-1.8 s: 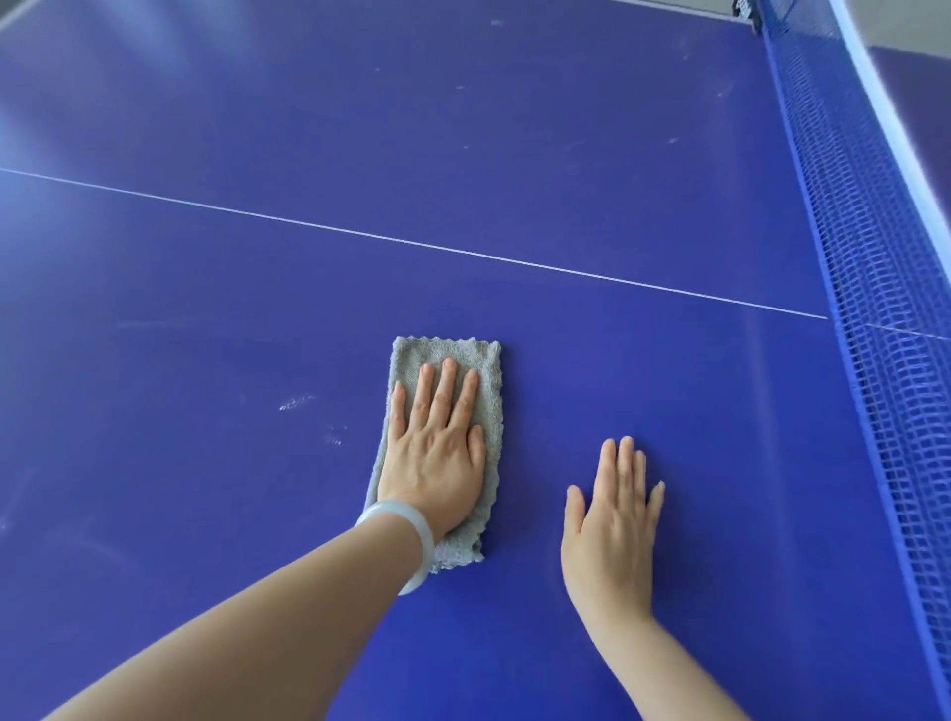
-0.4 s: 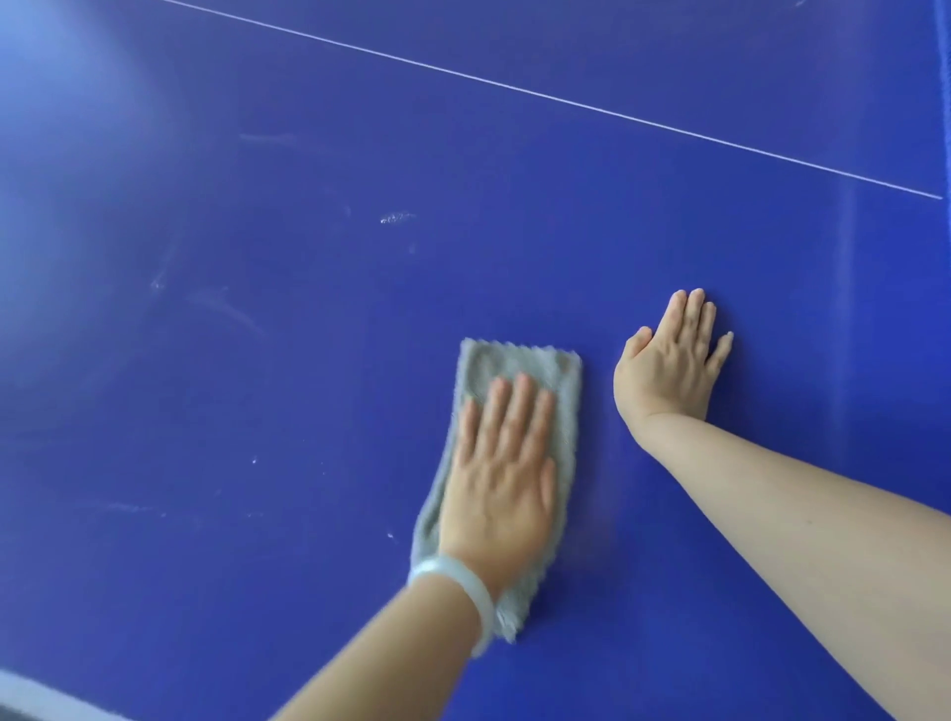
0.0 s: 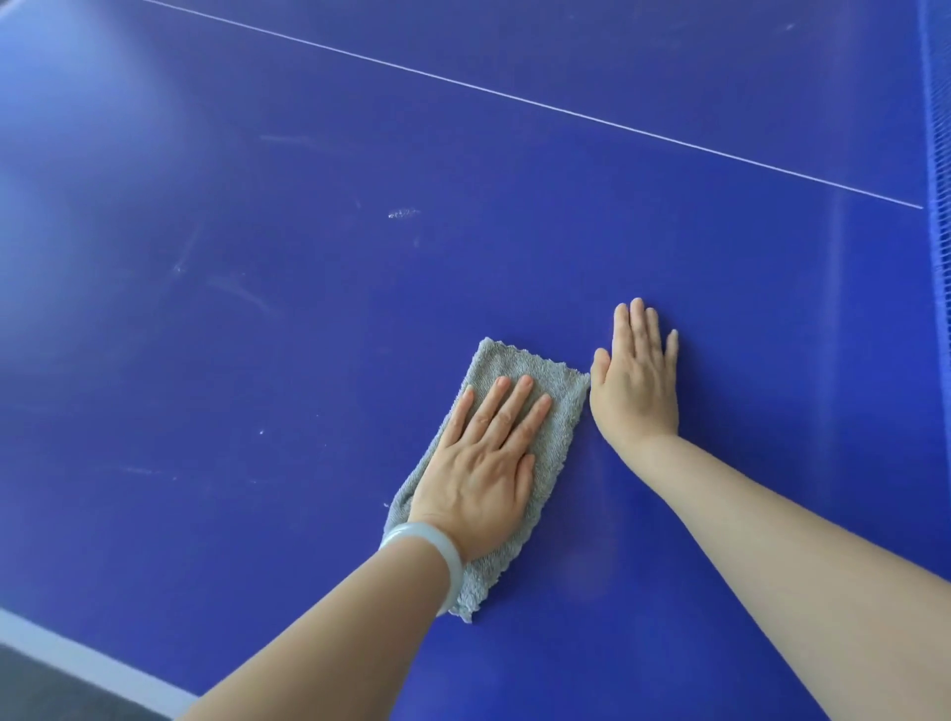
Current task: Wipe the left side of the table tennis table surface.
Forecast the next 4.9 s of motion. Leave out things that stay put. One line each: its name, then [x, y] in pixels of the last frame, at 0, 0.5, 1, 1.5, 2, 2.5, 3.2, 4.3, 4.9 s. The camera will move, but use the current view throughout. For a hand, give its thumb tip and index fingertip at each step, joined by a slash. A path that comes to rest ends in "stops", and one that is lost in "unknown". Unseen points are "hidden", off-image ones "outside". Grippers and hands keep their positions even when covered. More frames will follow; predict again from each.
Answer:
gray cleaning cloth: [489, 470] [488, 498] [374, 575] [306, 596] [231, 593] [228, 590] [163, 545] [186, 399] [317, 385]
left hand: [526, 451]/[539, 394] [520, 472]/[524, 408] [411, 538]/[392, 469] [341, 555]/[318, 489] [263, 571]/[278, 500] [260, 570]/[274, 500] [195, 518]/[204, 453] [216, 368]/[228, 312] [361, 377]/[391, 329]
right hand: [606, 351]/[632, 307] [582, 503]/[607, 454] [570, 501]/[608, 451] [572, 501]/[608, 450] [575, 504]/[610, 453] [395, 465]/[421, 409] [399, 464]/[423, 411] [411, 414]/[430, 382] [466, 312]/[518, 287]

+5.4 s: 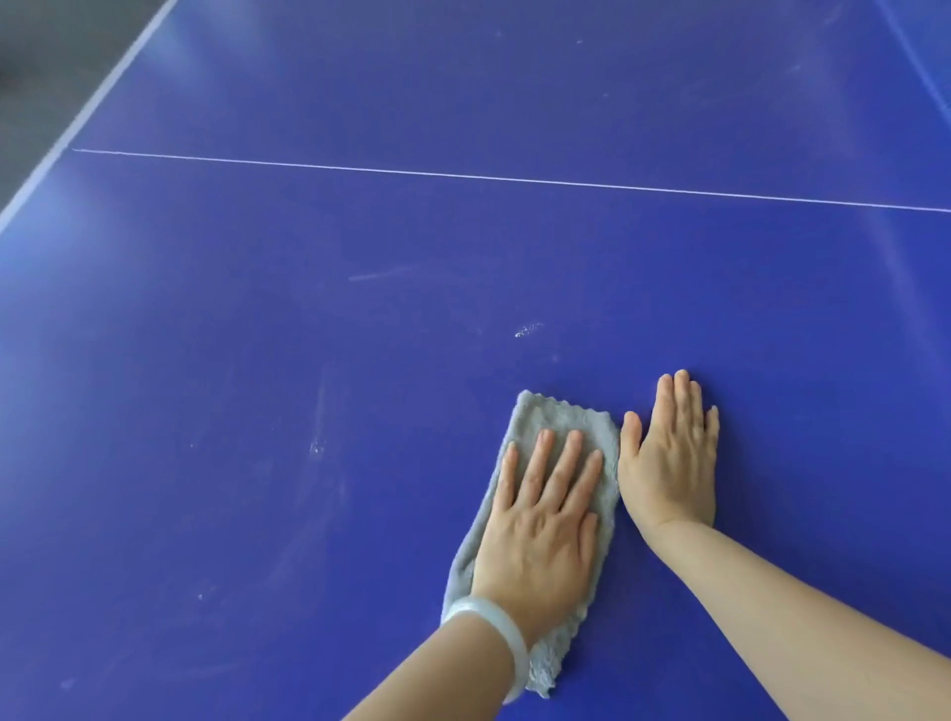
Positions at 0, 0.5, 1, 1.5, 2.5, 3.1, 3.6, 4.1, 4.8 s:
gray cleaning cloth: [538, 535] [459, 441] [463, 451] [531, 346] [428, 273] [477, 392] [618, 546] [422, 471] [314, 458]
left hand: [587, 514]/[592, 453] [486, 408]/[474, 357] [494, 417]/[481, 361] [563, 325]/[575, 281] [450, 243]/[441, 207] [509, 371]/[513, 321] [665, 539]/[667, 473] [455, 443]/[452, 385] [338, 437]/[340, 378]
right hand: [637, 416]/[674, 380] [635, 415]/[675, 380] [638, 297]/[675, 270] [633, 286]/[674, 262] [628, 283]/[676, 261] [635, 287]/[663, 262] [606, 331]/[635, 287] [585, 357]/[611, 309] [501, 409]/[538, 358]

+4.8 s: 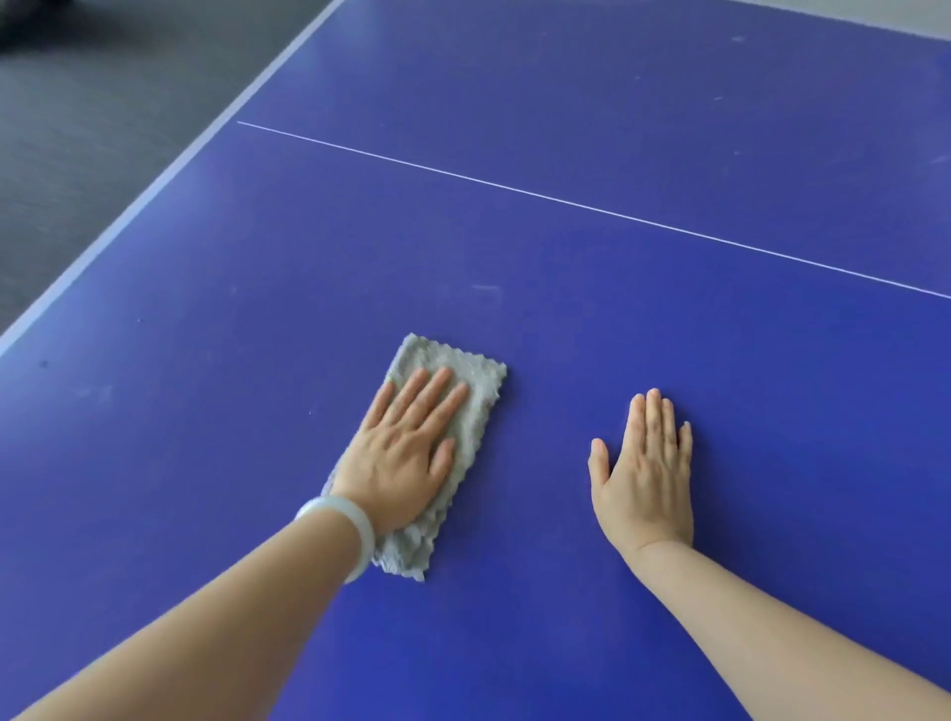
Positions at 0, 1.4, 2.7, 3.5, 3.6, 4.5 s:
gray cleaning cloth: [421, 452] [374, 488] [452, 291] [503, 246] [424, 228] [434, 409]
left hand: [446, 436]/[458, 380] [404, 467]/[408, 406] [478, 273]/[484, 236] [523, 223]/[533, 193] [444, 203]/[447, 172] [464, 390]/[463, 340]
right hand: [602, 443]/[647, 401] [587, 329]/[623, 303] [589, 344]/[624, 321] [592, 280]/[633, 261] stops

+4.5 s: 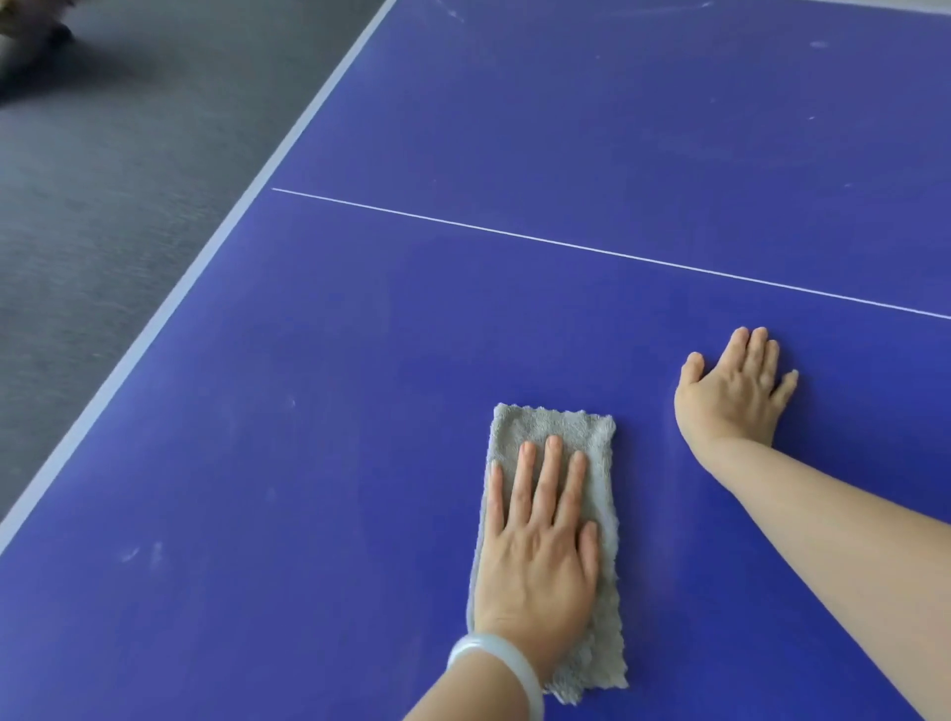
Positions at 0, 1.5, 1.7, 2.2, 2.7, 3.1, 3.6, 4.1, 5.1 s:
gray cleaning cloth: [548, 550] outside outside outside outside outside outside outside outside
left hand: [582, 525]/[571, 455] [509, 720]/[490, 629] outside outside outside outside outside outside outside
right hand: [700, 357]/[750, 333] [647, 576]/[688, 523] [649, 575]/[688, 522] [646, 572]/[688, 520] [647, 572]/[689, 520] [645, 572]/[686, 520] [647, 582]/[686, 528] outside outside/[324, 684]

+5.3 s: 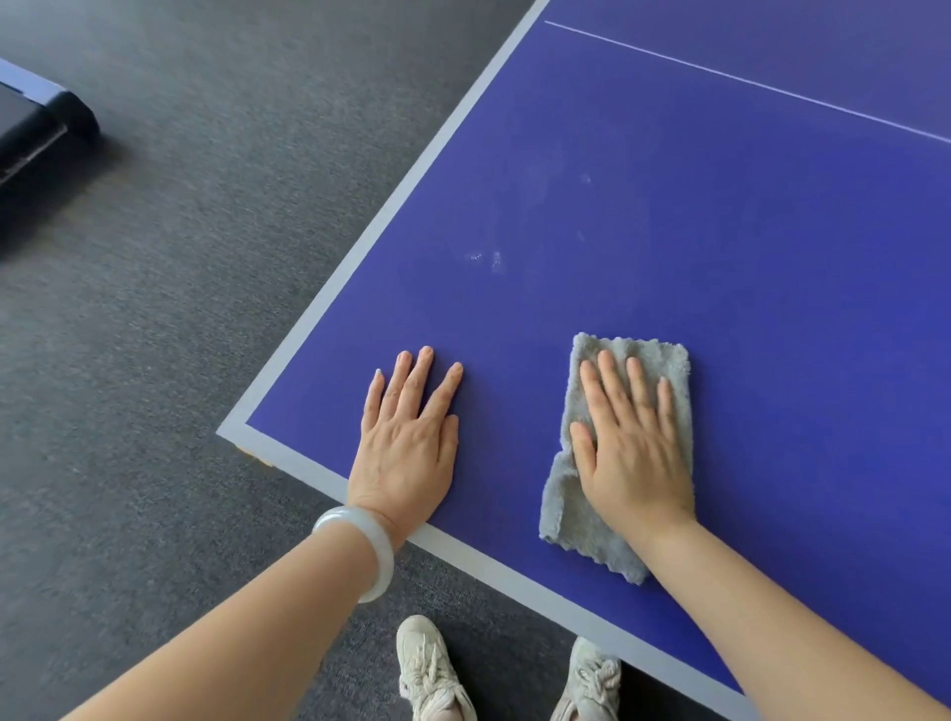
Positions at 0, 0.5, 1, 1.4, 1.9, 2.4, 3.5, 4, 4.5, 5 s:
gray cleaning cloth: [621, 455] [440, 463] [445, 502] [399, 471] [374, 466] [396, 470] [452, 308] [413, 323] [477, 386] [556, 337]
left hand: [449, 411]/[454, 362] [340, 363]/[346, 321] [335, 370]/[344, 324] [246, 392]/[271, 399] [186, 395]/[260, 394] [223, 400]/[262, 401] [327, 274]/[329, 309] [326, 274]/[330, 309] [328, 276]/[334, 307] [394, 201]/[383, 205]
right hand: [587, 425]/[600, 369] [390, 464]/[373, 404] [395, 517]/[386, 446] [349, 482]/[326, 422] [328, 500]/[296, 449] [346, 497]/[319, 443] [405, 293]/[396, 249] [366, 307]/[364, 259] [433, 363]/[440, 312] [522, 304]/[534, 261]

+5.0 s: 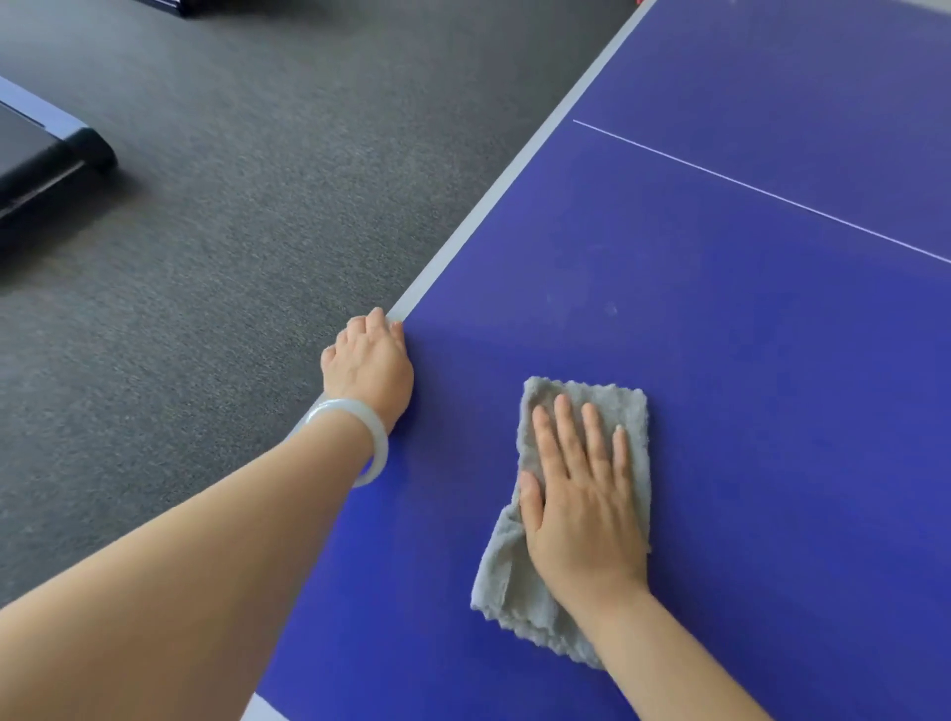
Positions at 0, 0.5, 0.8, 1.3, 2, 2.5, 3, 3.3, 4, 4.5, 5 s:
gray cleaning cloth: [571, 517] [490, 328] [477, 366] [546, 391] [621, 306] [541, 269] [548, 223] [557, 189] [611, 276] [734, 351] [766, 406]
left hand: [390, 324]/[380, 319] [381, 312]/[392, 349] [384, 311]/[391, 342] [390, 316]/[391, 349] [469, 241]/[450, 234] [469, 230]/[464, 247] [470, 241]/[455, 238] [468, 241]/[455, 247] [467, 236]/[457, 258] [466, 236]/[455, 257] [523, 269]/[519, 237]
right hand: [531, 471]/[548, 412] [445, 304]/[435, 261] [428, 348]/[408, 310] [502, 374]/[491, 324] [588, 269]/[602, 230] [506, 256]/[487, 222] [519, 192]/[498, 156] [533, 150]/[544, 118] [597, 239]/[609, 206] [722, 306]/[746, 277] [750, 361]/[767, 322]

